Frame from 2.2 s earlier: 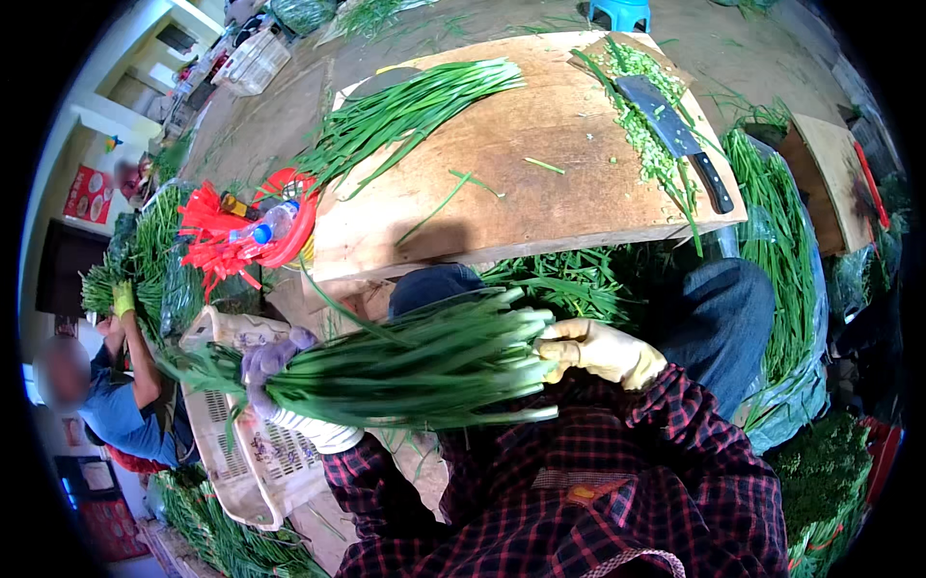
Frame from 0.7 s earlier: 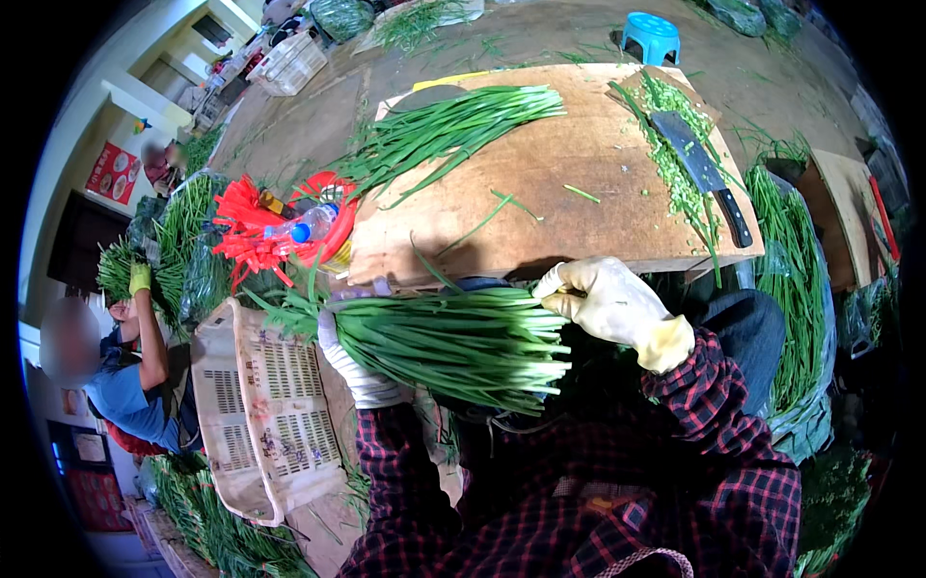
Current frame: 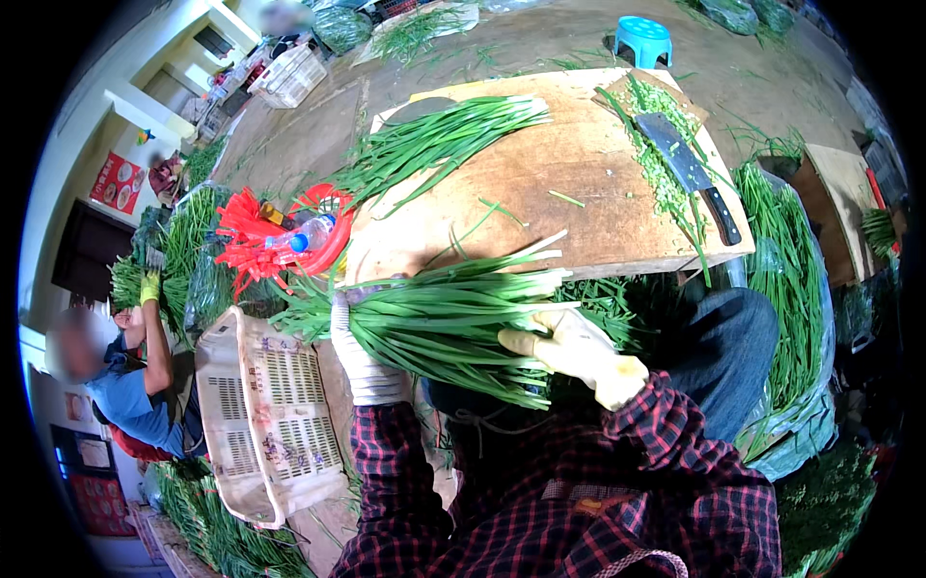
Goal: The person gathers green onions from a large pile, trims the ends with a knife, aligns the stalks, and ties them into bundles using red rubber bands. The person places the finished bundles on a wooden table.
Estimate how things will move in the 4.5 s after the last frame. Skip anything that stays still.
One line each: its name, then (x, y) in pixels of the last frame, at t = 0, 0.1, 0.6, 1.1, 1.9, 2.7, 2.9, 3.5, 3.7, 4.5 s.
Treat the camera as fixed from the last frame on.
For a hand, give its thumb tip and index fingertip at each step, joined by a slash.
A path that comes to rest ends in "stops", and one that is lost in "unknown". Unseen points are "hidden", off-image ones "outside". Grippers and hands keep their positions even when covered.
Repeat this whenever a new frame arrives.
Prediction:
bunch of green onions: (434, 321) (437, 319) (431, 322) (431, 317) (431, 316) (441, 319) (450, 315) (452, 315) (445, 315) (417, 318)
left hand: (337, 291)/(361, 287) (336, 293)/(359, 288) (325, 301)/(343, 302) (330, 311)/(344, 309) (339, 327)/(364, 308) (345, 326)/(370, 308) (352, 321)/(375, 305) (350, 318)/(375, 303) (344, 313)/(368, 306) (288, 291)/(306, 292)
right hand: (508, 338)/(510, 322) (508, 329)/(507, 322) (548, 329)/(538, 323) (548, 333)/(550, 320) (507, 350)/(528, 339) (630, 321)/(632, 304) (566, 316)/(569, 279) (583, 300)/(583, 290) (511, 296)/(530, 263) (633, 335)/(644, 321)

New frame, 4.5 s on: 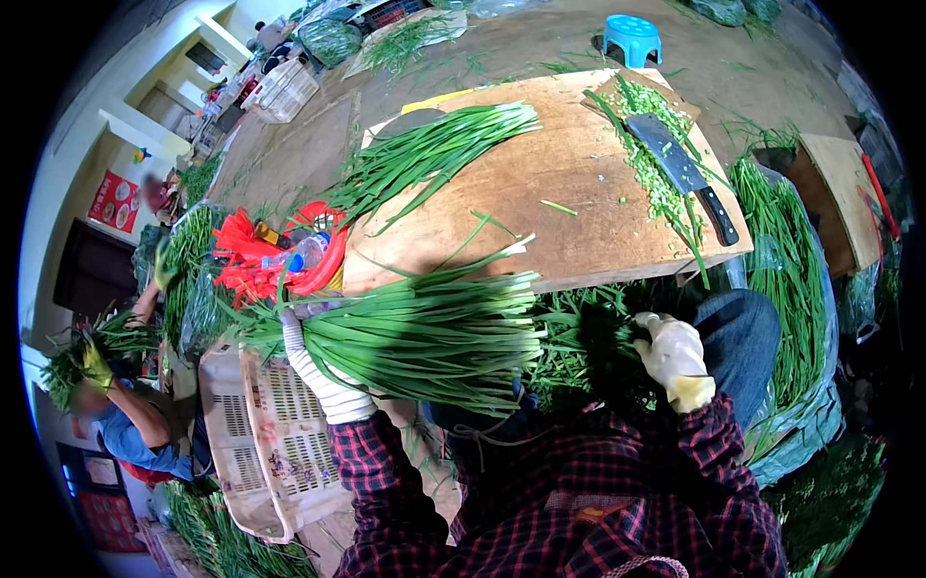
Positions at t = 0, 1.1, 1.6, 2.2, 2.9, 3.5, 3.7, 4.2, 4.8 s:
bunch of green onions: (412, 335) (440, 320) (462, 202) (506, 398) (499, 418) (536, 443) (536, 442) (526, 447) (564, 412)
red tie band: hidden hidden hidden hidden hidden hidden hidden (308, 330) (553, 189)
left hand: (284, 314)/(302, 315) (285, 232)/(310, 246) (323, 172)/(357, 177) (429, 487)/(448, 471) (607, 394)/(567, 325) (385, 353)/(390, 337) (286, 298)/(282, 301) (319, 343)/(323, 344) (547, 231)/(543, 214)
right hand: (632, 341)/(642, 327) (553, 397)/(523, 370) (575, 342)/(503, 329) (598, 323)/(547, 314) (632, 340)/(602, 282) (611, 334)/(614, 310) (610, 331)/(612, 307) (610, 334)/(610, 311) (605, 340)/(606, 312)

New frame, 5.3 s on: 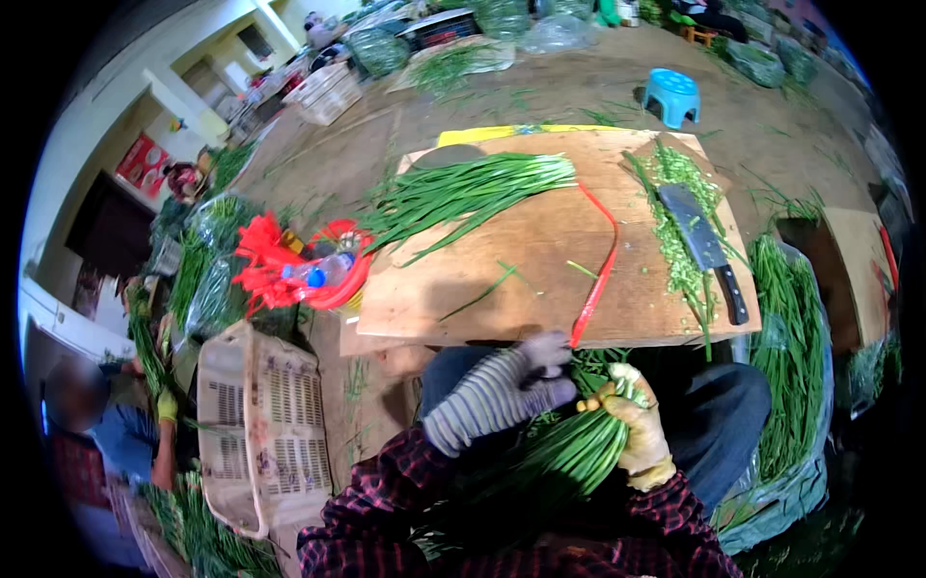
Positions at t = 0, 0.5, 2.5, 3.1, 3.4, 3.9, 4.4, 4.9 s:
bunch of green onions: (557, 460) (559, 447) (520, 258) (503, 255) (548, 266) (572, 261) hidden hidden
bunch of green onions: (466, 191) (466, 191) (463, 193) (451, 149) (517, 229) (520, 236) stops
left hand: (567, 405)/(561, 348) (568, 499)/(579, 438) (500, 212)/(500, 152) (468, 163)/(453, 132) (544, 232)/(549, 194) (551, 240)/(556, 191) (584, 273)/(569, 195) (575, 273)/(570, 202)
right hand: (608, 402)/(612, 366) (544, 390)/(547, 354) (562, 244)/(575, 214) (550, 243)/(565, 211) (590, 236)/(596, 210) (639, 214)/(651, 190) (631, 219)/(641, 205) (639, 204)/(641, 199)

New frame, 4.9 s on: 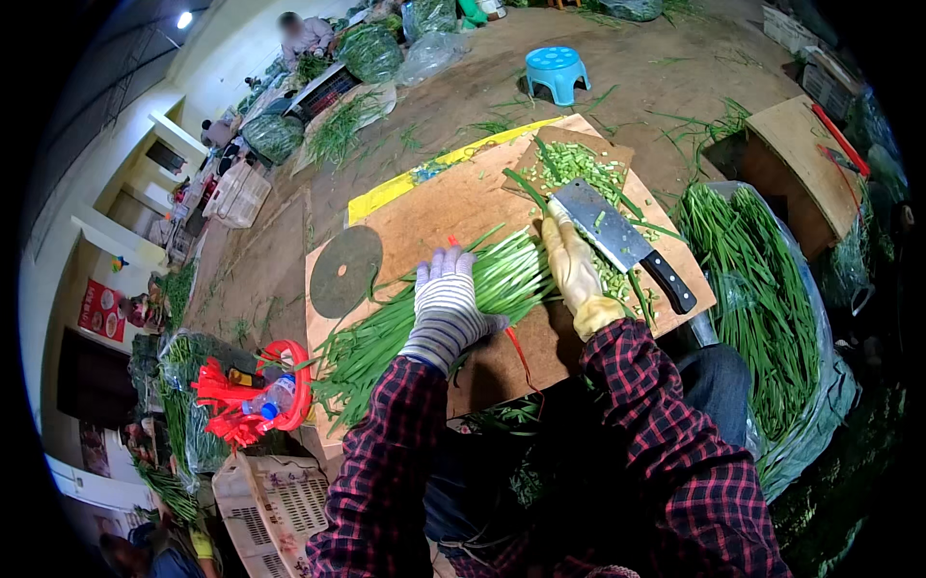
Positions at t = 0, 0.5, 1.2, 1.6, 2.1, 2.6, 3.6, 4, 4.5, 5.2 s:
bunch of green onions: (434, 306) (436, 315) (416, 321) (439, 305) (438, 312) (427, 322) stops
red tie band: (517, 347) (517, 347) (464, 269) (472, 318) (511, 351) stops
bunch of untrimmed green onions: hidden hidden hidden hidden hidden hidden (749, 260) (741, 263) (792, 269) (801, 313)
left hand: (497, 322)/(466, 252) (504, 337)/(469, 257) (495, 311)/(485, 285) (492, 316)/(470, 265) (461, 367)/(428, 280) (624, 367)/(634, 299) (757, 288)/(751, 227) (732, 239)/(693, 201) (774, 298)/(767, 236) (766, 336)/(771, 278)
right hand: (535, 227)/(542, 214) (546, 335)/(544, 319) (481, 295)/(496, 290) (630, 343)/(627, 325) (758, 235)/(773, 228) (684, 235)/(694, 233) (757, 215)/(754, 212) (762, 228)/(746, 225) (801, 269)/(797, 219) (800, 297)/(810, 259)

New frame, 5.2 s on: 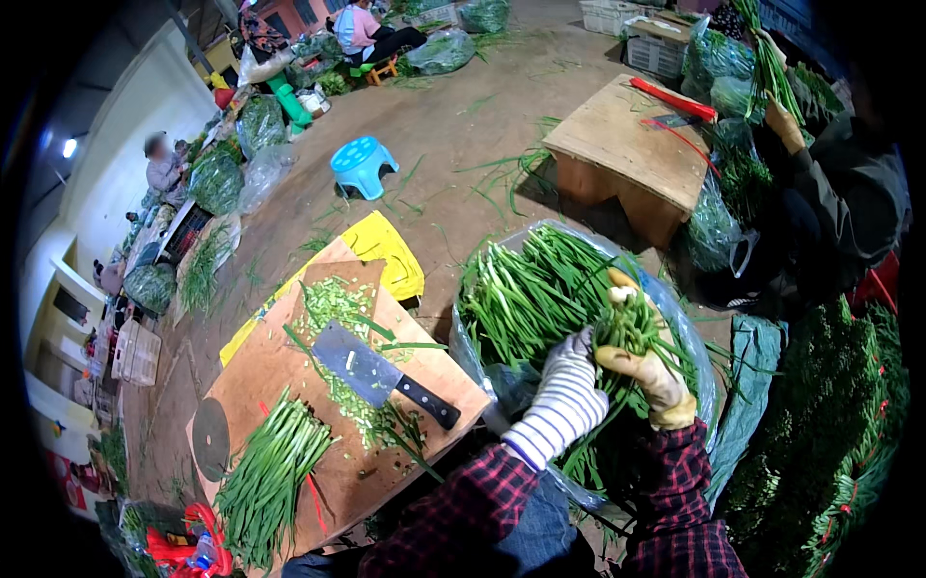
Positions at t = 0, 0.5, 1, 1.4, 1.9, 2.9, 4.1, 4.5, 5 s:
bunch of untrimmed green onions: (625, 354) (715, 345) (401, 512) (390, 486) (442, 480) (238, 340) (221, 528) (206, 519) (232, 535)
left hand: (596, 388)/(585, 322) (550, 396)/(560, 365) (360, 503)/(409, 525) (410, 526)/(450, 513) (462, 569)/(445, 530) (310, 399)/(294, 357) (132, 457)/(149, 449) (126, 456)/(141, 453) (137, 482)/(152, 478)
right hand: (595, 357)/(612, 294) (836, 281)/(823, 217) outside outside (425, 564)/(424, 492) (221, 435)/(208, 388) (385, 572)/(361, 545) outside/(424, 576) (402, 577)/(355, 502)

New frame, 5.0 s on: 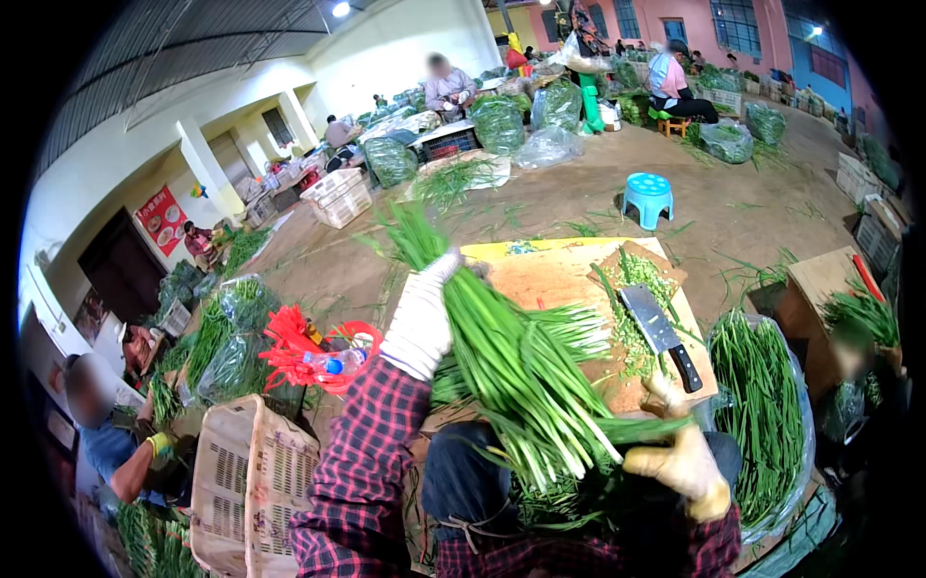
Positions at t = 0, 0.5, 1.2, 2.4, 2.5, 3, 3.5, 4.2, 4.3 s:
bunch of untrimmed green onions: (503, 354) (536, 374) (541, 352) (553, 360) (550, 359) (518, 348) (518, 300) (523, 310) (503, 313)
left hand: (447, 248)/(462, 259) (485, 266)/(498, 273) (481, 254)/(504, 262) (505, 264)/(523, 274) (499, 258)/(517, 269) (474, 232)/(488, 245) (428, 227)/(445, 235) (429, 233)/(450, 239) (422, 235)/(444, 240)
right hand: (621, 468)/(640, 390) (631, 461)/(614, 465) (617, 430)/(614, 403) (623, 438)/(623, 423) (626, 439)/(621, 427) (620, 489)/(621, 482) (595, 401)/(604, 377) (591, 368)/(585, 369) (601, 401)/(591, 404)

